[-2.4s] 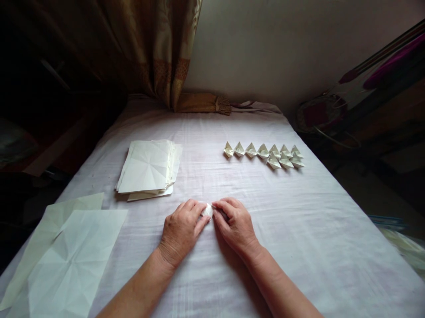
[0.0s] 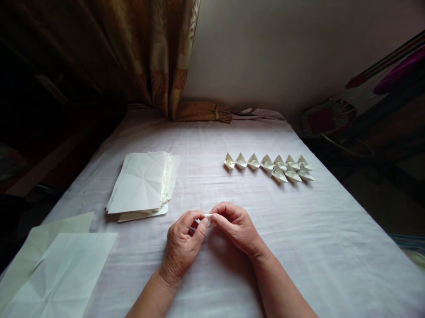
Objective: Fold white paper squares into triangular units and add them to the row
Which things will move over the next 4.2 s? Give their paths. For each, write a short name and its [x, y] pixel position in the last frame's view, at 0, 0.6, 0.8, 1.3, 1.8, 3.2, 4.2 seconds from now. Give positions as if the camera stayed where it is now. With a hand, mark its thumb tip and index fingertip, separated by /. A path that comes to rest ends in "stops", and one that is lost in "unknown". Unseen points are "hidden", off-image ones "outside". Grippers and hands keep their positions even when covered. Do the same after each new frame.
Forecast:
left hand: [206, 220]/[207, 221] [203, 224]/[207, 227] [204, 224]/[208, 223] [202, 222]/[207, 222] [206, 221]/[209, 224] [200, 214]/[196, 215] [207, 220]/[208, 222]

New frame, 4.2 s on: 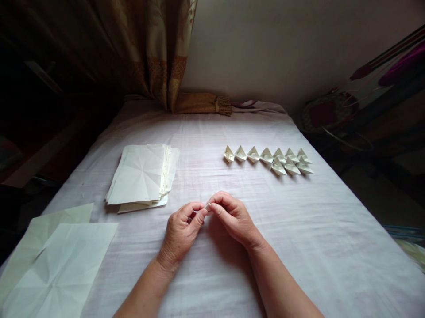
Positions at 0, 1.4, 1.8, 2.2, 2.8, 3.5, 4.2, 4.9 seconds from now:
left hand: [205, 211]/[206, 212] [199, 205]/[197, 211] [200, 208]/[197, 196] [200, 209]/[202, 208] [201, 209]/[205, 211] [192, 203]/[195, 206] [190, 202]/[190, 205] [197, 210]/[197, 203]
right hand: [210, 204]/[209, 213] [210, 202]/[208, 211] [213, 203]/[210, 205] [212, 206]/[208, 208] [208, 208]/[206, 213] [215, 201]/[214, 204] [213, 201]/[211, 202] [214, 200]/[211, 201]

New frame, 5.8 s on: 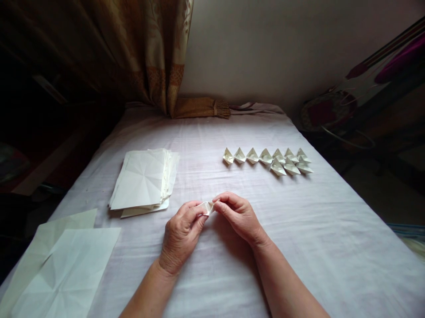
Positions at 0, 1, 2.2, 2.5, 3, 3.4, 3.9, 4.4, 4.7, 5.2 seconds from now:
left hand: [203, 215]/[207, 214] [202, 208]/[195, 212] [207, 213]/[204, 218] [206, 212]/[202, 219] [204, 210]/[200, 214] [201, 209]/[202, 215] [204, 209]/[198, 212] [204, 210]/[202, 216] [203, 209]/[203, 210] [201, 207]/[197, 204]
right hand: [216, 204]/[214, 206] [216, 200]/[214, 203] [203, 210]/[211, 216] [204, 211]/[209, 215] [209, 208]/[211, 209] [210, 208]/[210, 209] [206, 209]/[206, 213] [209, 204]/[209, 219] [209, 202]/[208, 214] [210, 208]/[205, 207]

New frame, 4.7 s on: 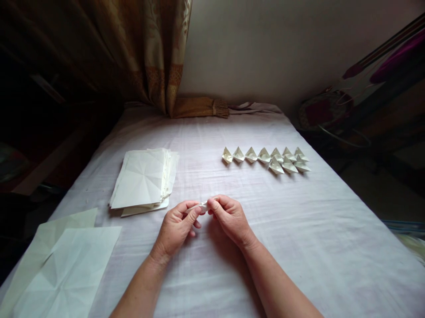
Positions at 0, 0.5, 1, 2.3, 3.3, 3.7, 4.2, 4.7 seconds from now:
left hand: [203, 207]/[202, 209] [200, 205]/[197, 202] [199, 210]/[199, 198] [198, 209]/[197, 208] [198, 213]/[196, 220] [197, 212]/[194, 222] [194, 209]/[197, 203] [196, 211]/[198, 202]
right hand: [208, 200]/[207, 212] [209, 206]/[205, 205] [205, 209]/[198, 215] [202, 217]/[202, 215] [208, 211]/[206, 214] [208, 211]/[210, 216] [211, 205]/[207, 204] [212, 225]/[213, 220]

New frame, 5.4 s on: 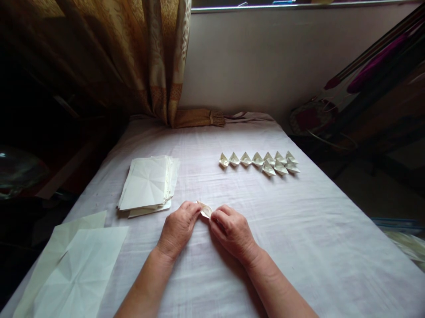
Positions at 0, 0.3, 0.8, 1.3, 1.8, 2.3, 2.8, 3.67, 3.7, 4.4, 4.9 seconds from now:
folded white paper unit: [206, 211] [205, 210] [206, 210] [205, 209] [205, 209] [206, 207] [205, 207] [253, 178] [254, 178] [255, 170] [256, 169]
left hand: [199, 211]/[203, 211] [199, 212]/[205, 209] [197, 215]/[207, 203] [199, 215]/[206, 207] [199, 215]/[205, 203] [199, 215]/[206, 206] [201, 214]/[205, 212] [197, 210]/[202, 207] stops
right hand: [214, 219]/[213, 226] [213, 219]/[213, 225] [214, 219]/[210, 214] [213, 217]/[206, 214] [213, 217]/[208, 214] [213, 216]/[209, 218] [213, 217]/[210, 219] [258, 186]/[255, 186] [258, 186]/[256, 185] [258, 176]/[257, 175] [260, 175]/[258, 174]

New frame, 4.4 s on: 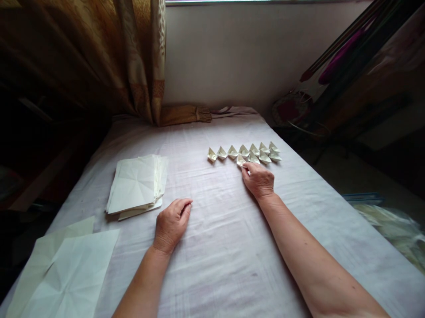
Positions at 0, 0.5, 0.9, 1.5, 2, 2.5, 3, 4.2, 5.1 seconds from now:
folded white paper unit: [241, 162] [242, 161] [243, 160] [242, 161] [242, 160] [242, 160] [242, 160] [203, 157] [202, 156]
right hand: [244, 168]/[243, 167] [246, 167]/[244, 165] [247, 167]/[245, 166] [250, 166]/[249, 163] [255, 168]/[252, 163] [247, 172]/[243, 168] [244, 173]/[241, 171] [203, 163]/[204, 165] [201, 163]/[203, 162]

